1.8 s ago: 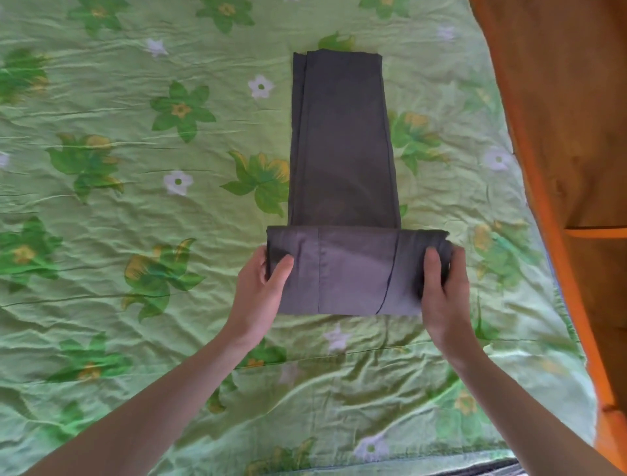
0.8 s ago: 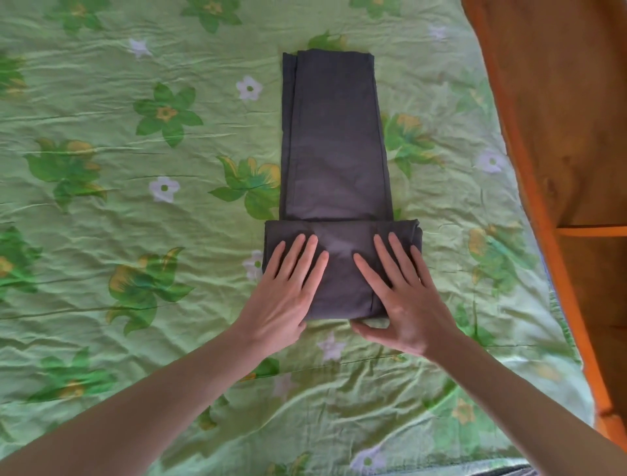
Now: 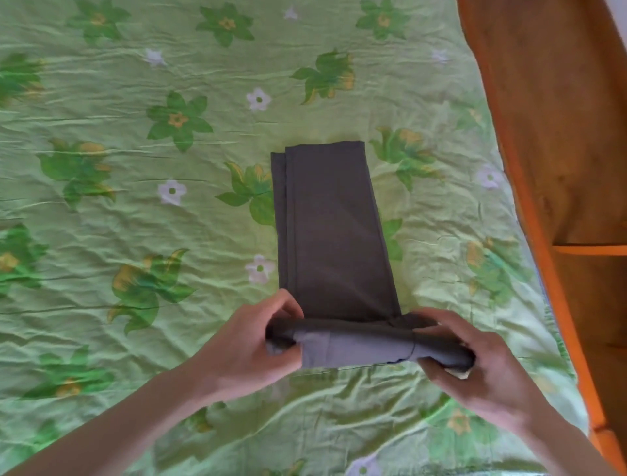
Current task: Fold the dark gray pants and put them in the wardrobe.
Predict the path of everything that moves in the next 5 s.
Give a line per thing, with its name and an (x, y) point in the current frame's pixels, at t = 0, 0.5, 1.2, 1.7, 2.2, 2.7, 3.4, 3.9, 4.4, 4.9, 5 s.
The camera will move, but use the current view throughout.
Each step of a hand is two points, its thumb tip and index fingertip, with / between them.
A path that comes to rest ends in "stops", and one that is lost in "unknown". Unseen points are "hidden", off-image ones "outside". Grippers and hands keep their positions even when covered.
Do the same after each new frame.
dark gray pants: (341, 275) (332, 256) (331, 250) (330, 259) (324, 263) (315, 257) (325, 266) (385, 337) hidden hidden hidden
left hand: (292, 346)/(299, 332) (286, 259)/(280, 252) (321, 333)/(311, 266) (305, 310)/(322, 269) (268, 252)/(259, 244) (289, 249)/(261, 236) (291, 248)/(287, 242) (249, 264)/(264, 251) unknown
right hand: (416, 358)/(410, 313) (396, 261)/(411, 238) (349, 308)/(366, 250) (390, 308)/(387, 271) (377, 237)/(399, 216) (336, 249)/(345, 215) (355, 245)/(364, 237) (544, 337)/(470, 293) unknown

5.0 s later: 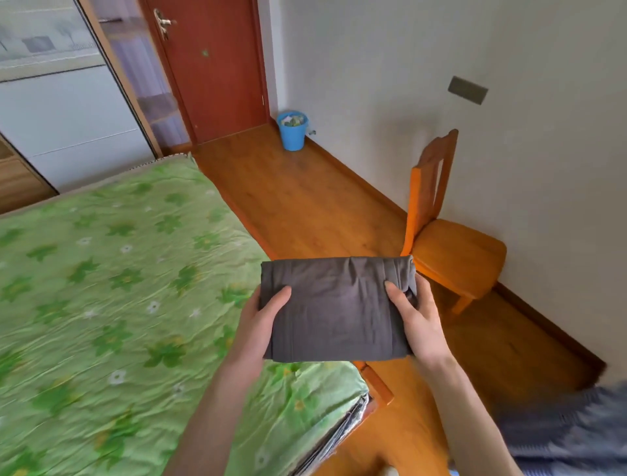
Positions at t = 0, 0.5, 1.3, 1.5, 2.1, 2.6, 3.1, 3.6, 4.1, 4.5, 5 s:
dark gray pants: (338, 309) (458, 254) (398, 138) (388, 121) (350, 74) (304, 61) (244, 41) (211, 41) (175, 24) (141, 26) (77, 27)
left hand: (291, 290)/(290, 281) (413, 236)/(407, 227) (371, 123)/(359, 126) (362, 105)/(350, 107) (333, 61)/(322, 65) (286, 52)/(279, 57) (226, 31)/(219, 36) (194, 34)/(190, 37) (157, 19)/(155, 26) (125, 23)/(123, 31) (65, 28)/(61, 33)
right hand: (389, 282)/(397, 266) (499, 232)/(512, 209) (417, 120)/(426, 109) (406, 106)/(413, 98) (365, 58)/(365, 55) (315, 51)/(315, 45) (252, 33)/(254, 30) (219, 34)/(221, 30) (179, 15)/(178, 11) (142, 15)/(138, 12) (71, 13)/(64, 11)

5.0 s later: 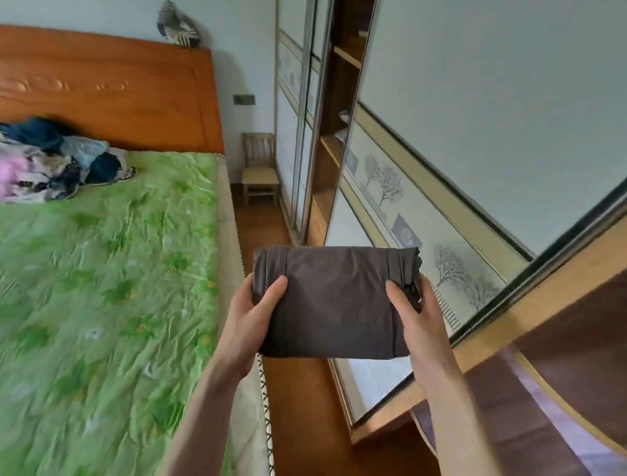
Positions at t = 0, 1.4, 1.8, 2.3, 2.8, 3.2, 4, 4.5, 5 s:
dark gray pants: (336, 301) (284, 124) (284, 106) (282, 82) (302, 72) (308, 63) (309, 40) outside outside
left hand: (285, 278)/(285, 271) (256, 114)/(253, 115) (259, 97)/(257, 99) (262, 71)/(262, 75) (286, 60)/(288, 67) (295, 53)/(300, 58) (309, 25)/(315, 25) outside outside
right hand: (391, 281)/(398, 262) (308, 111)/(315, 102) (302, 94)/(316, 84) (299, 76)/(307, 69) (316, 65)/(328, 58) (323, 52)/(337, 49) (317, 30)/(328, 25) outside outside

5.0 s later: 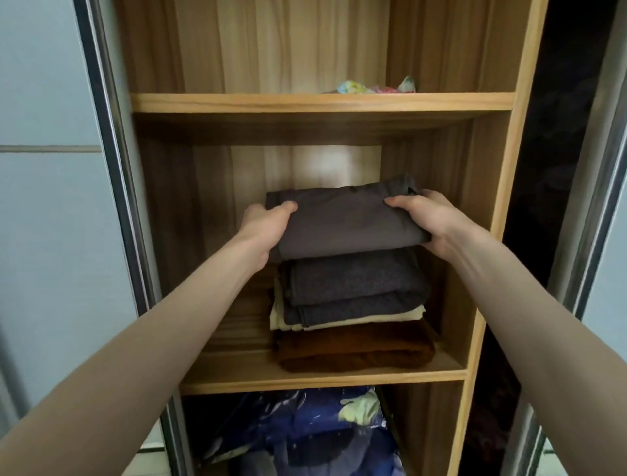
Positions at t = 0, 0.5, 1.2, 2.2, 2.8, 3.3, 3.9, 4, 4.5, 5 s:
dark gray pants: (346, 222) (345, 237) (349, 236) (349, 236) (349, 236) hidden hidden hidden hidden hidden
white sliding wardrobe door: (57, 231) (57, 231) (57, 231) (69, 241) (131, 242) (176, 237) (236, 251) (246, 255) (300, 261) (286, 265)
left hand: (296, 198)/(273, 206) (317, 221)/(313, 206) (261, 257)/(258, 220) (111, 292)/(83, 243) (151, 300)/(141, 251) (192, 296)/(174, 247) (257, 303)/(233, 257) (251, 313)/(218, 269) (282, 323)/(257, 283) (268, 335)/(250, 289)
right hand: (382, 199)/(404, 195) (357, 226)/(364, 208) (308, 251)/(313, 214) (131, 295)/(138, 237) (232, 295)/(248, 237) (312, 295)/(354, 233) (333, 300)/(357, 251) (349, 299)/(374, 250) (395, 297)/(422, 252) (361, 315)/(387, 269)

